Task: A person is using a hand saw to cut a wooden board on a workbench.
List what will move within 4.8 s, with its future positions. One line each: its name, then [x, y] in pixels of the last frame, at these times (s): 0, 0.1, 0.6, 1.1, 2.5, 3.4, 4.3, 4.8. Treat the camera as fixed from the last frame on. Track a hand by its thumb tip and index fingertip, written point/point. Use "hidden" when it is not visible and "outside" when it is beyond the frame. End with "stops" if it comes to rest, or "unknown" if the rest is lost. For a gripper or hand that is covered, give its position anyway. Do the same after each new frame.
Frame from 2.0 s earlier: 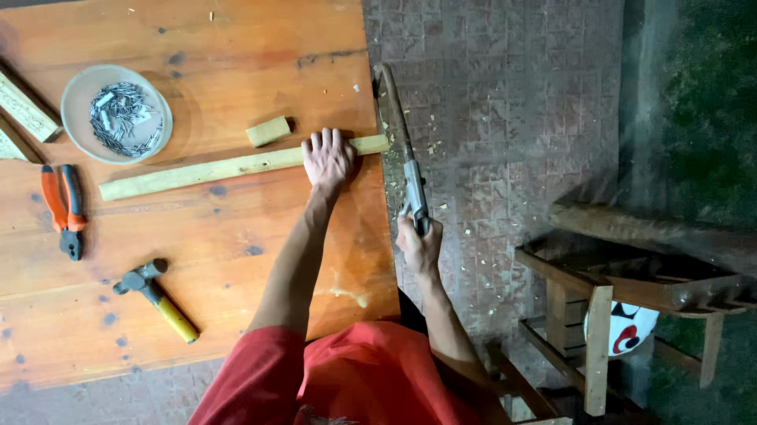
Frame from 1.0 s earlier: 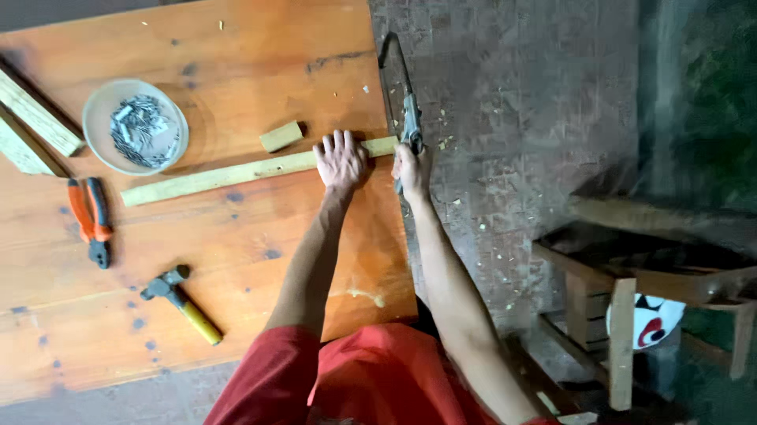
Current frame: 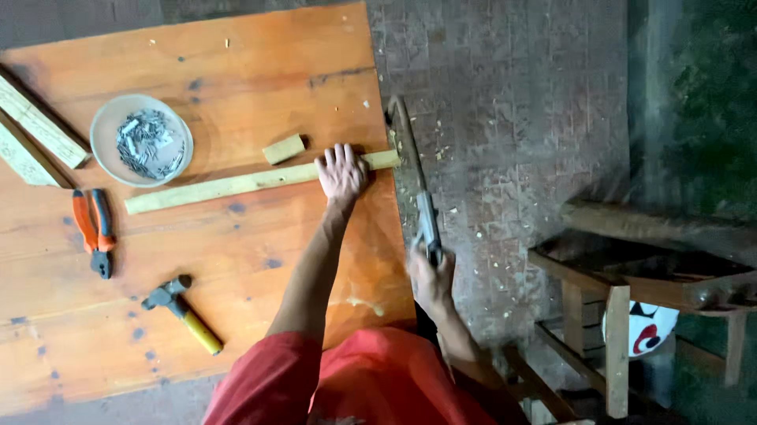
hacksaw with grey handle: [420, 189] [418, 167] [424, 191] [423, 177] [413, 144] [419, 170] [418, 165] [414, 146]
left hand: [360, 162]/[349, 154] [360, 165]/[350, 159] [358, 161]/[349, 155] [360, 159]/[350, 152] [337, 149]/[323, 145] [325, 180]/[316, 156] [326, 177]/[320, 154] [327, 182]/[323, 159]
right hand: [407, 245]/[410, 268] [404, 217]/[408, 232] [412, 249]/[418, 273] [415, 230]/[421, 255] [406, 178]/[403, 195] [415, 222]/[412, 252] [412, 211]/[418, 237] [411, 188]/[413, 207]

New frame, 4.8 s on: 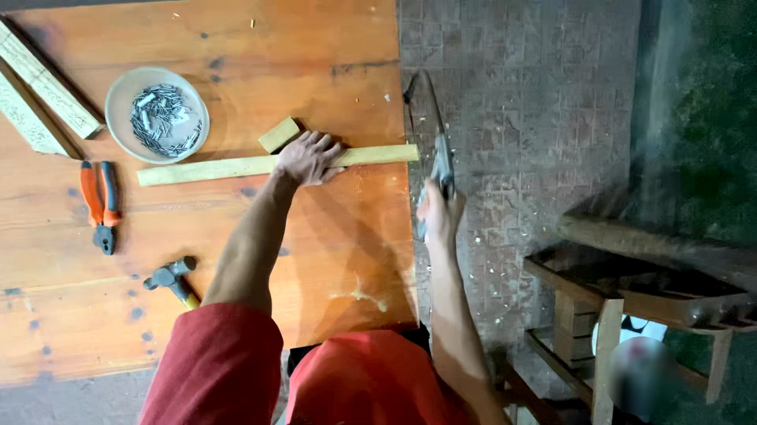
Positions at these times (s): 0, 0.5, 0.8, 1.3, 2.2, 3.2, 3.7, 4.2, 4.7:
hacksaw with grey handle: [436, 142] [427, 114] [441, 170] [443, 155] [429, 114] [443, 148] [438, 136] [425, 115] [444, 157]
right hand: [430, 183]/[431, 202] [420, 147]/[419, 162] [434, 204]/[436, 231] [433, 195]/[434, 216] [420, 150]/[421, 165] [433, 185]/[437, 204] [430, 175]/[437, 193] [416, 130]/[423, 142] [436, 203]/[443, 225]

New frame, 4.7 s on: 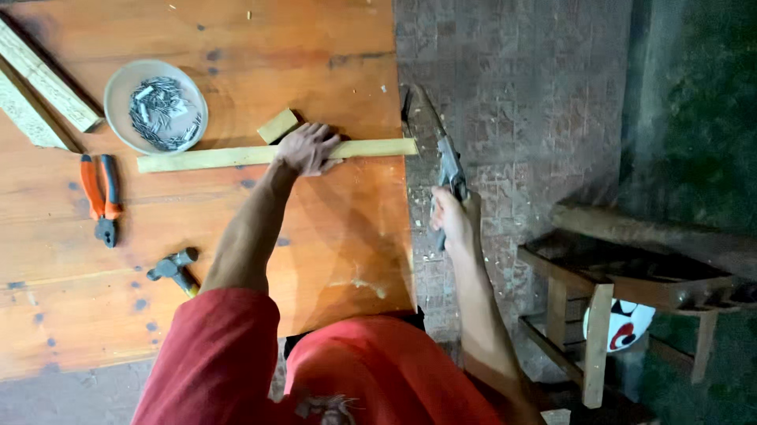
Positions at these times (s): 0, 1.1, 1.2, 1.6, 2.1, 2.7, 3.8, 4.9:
hacksaw with grey handle: [441, 146] [436, 145] [430, 132] [426, 107] [423, 106] [447, 145] [422, 113] [448, 170]
left hand: [340, 167]/[340, 145] [338, 164]/[342, 140] [341, 164]/[341, 141] [341, 163]/[341, 139] [365, 161]/[356, 138] [363, 160]/[354, 136] [366, 166]/[354, 141] [362, 159]/[352, 134]
right hand: [433, 191]/[440, 213] [427, 183]/[430, 203] [420, 166]/[423, 182] [418, 137]/[421, 153] [415, 139]/[418, 152] [438, 183]/[443, 205] [415, 143]/[417, 159] [432, 214]/[436, 239]

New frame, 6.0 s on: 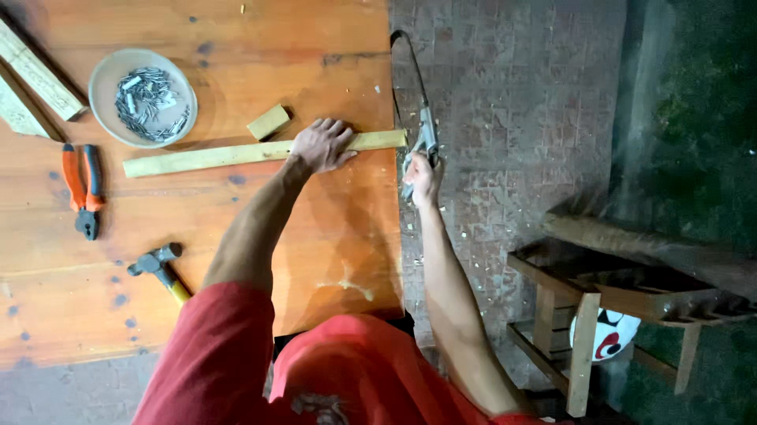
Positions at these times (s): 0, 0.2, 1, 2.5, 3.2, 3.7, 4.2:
hacksaw with grey handle: [421, 111] [420, 115] [419, 110] [423, 120] [440, 138] [414, 112] [435, 150]
right hand: [410, 153]/[411, 166] [407, 163]/[408, 171] [407, 150]/[409, 166] [413, 165]/[415, 180] [434, 179]/[436, 197] [406, 126]/[409, 138] [423, 177]/[429, 200]

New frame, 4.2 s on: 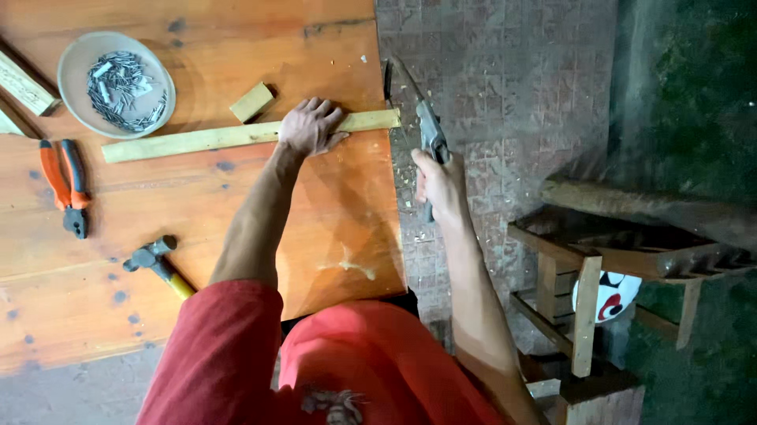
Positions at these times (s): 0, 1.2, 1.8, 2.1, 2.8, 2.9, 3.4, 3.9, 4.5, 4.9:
hacksaw with grey handle: [425, 118] [403, 84] [415, 106] [402, 85] [414, 98] [408, 78] [418, 124] [405, 86] [423, 140] [407, 90]
right hand: [414, 148]/[421, 172] [394, 100]/[401, 113] [405, 138]/[411, 157] [396, 106]/[398, 118] [404, 127]/[410, 146] [401, 106]/[402, 124] [413, 170]/[417, 190] [402, 118]/[403, 133] [415, 175]/[420, 190] [407, 135]/[405, 152]

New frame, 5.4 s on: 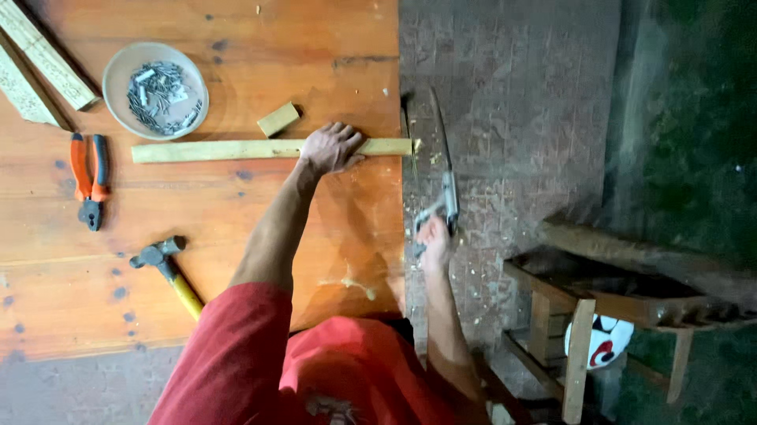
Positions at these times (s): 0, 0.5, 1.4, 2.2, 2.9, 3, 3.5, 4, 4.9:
hacksaw with grey handle: [444, 175] [428, 128] [429, 136] [426, 126] [423, 122] [423, 124] [431, 159] [483, 169] [406, 217]
left hand: [362, 161]/[354, 144] [366, 160]/[354, 146] [365, 158]/[354, 142] [367, 160]/[357, 144] [364, 157]/[354, 141] [364, 155]/[355, 139] [362, 159]/[359, 145] [359, 159]/[355, 143] [300, 168]/[289, 145]
right hand: [434, 213]/[432, 235] [414, 170]/[415, 185] [420, 174]/[418, 194] [421, 167]/[420, 184] [410, 159]/[412, 170] [414, 164]/[413, 176] [419, 174]/[421, 188] [483, 213]/[488, 240] [417, 288]/[430, 298]

